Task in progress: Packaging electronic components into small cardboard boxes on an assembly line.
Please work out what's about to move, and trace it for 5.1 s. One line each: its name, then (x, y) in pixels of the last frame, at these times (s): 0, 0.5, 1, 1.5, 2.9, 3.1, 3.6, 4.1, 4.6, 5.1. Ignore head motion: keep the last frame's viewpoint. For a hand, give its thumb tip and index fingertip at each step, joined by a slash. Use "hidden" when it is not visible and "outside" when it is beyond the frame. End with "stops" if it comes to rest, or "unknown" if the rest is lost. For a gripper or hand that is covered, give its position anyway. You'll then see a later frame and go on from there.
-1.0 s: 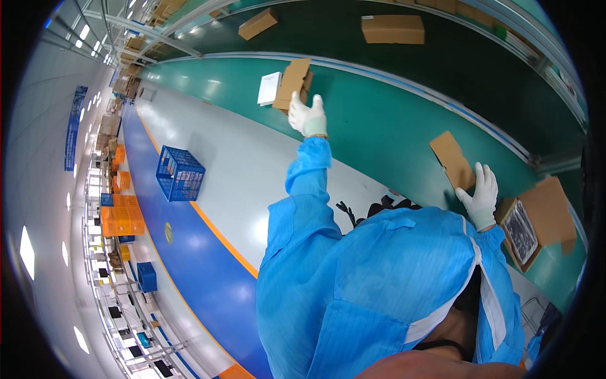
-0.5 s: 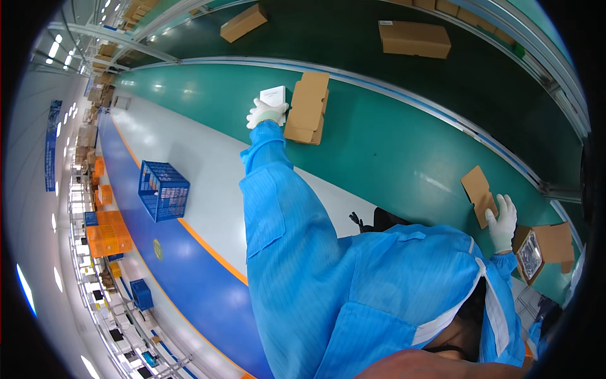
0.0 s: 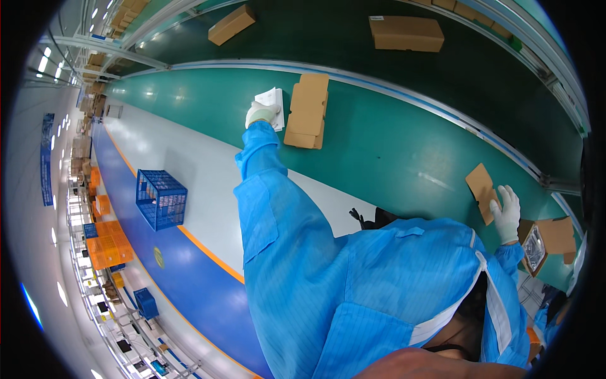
white instruction leaflet: (268, 102) (229, 91) (522, 213) (538, 297) (536, 247) (533, 247) (532, 245) (534, 243) (533, 242) (537, 233)
flat cardboard insert: (484, 193) (484, 193) (487, 195) (478, 207) hidden hidden (530, 231) (530, 231) (528, 228) hidden
left hand: (277, 110)/(258, 106) (226, 95)/(227, 101) (482, 203)/(492, 194) (488, 207)/(491, 197) (527, 244)/(540, 232) (519, 251)/(532, 234) (527, 222)/(534, 215) (511, 236)/(528, 216) (507, 240)/(525, 193) (518, 216)/(519, 192)
right hand: (495, 204)/(502, 187) (500, 207)/(507, 190) (521, 215)/(524, 206) (538, 296)/(541, 291) (540, 240)/(547, 231) (534, 254)/(546, 250) (526, 257)/(542, 250) (528, 254)/(537, 246) (552, 255)/(560, 247) (551, 258)/(554, 253)

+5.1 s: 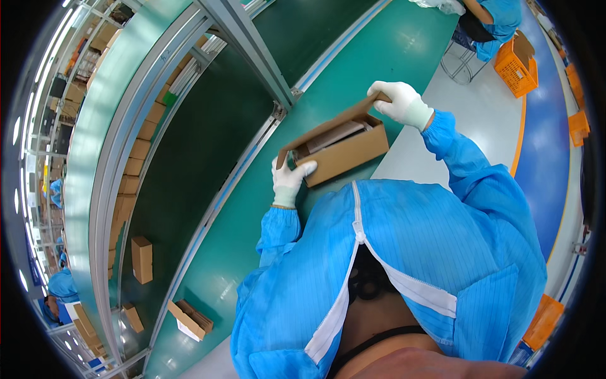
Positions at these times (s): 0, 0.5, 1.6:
cardboard box with bagged component: (339, 147) (338, 134) (341, 139)
left hand: (311, 165)/(292, 151) (303, 135)/(300, 133) (318, 169)/(291, 129)
right hand: (377, 102)/(373, 94) (376, 107)/(374, 104) (376, 144)/(371, 108)

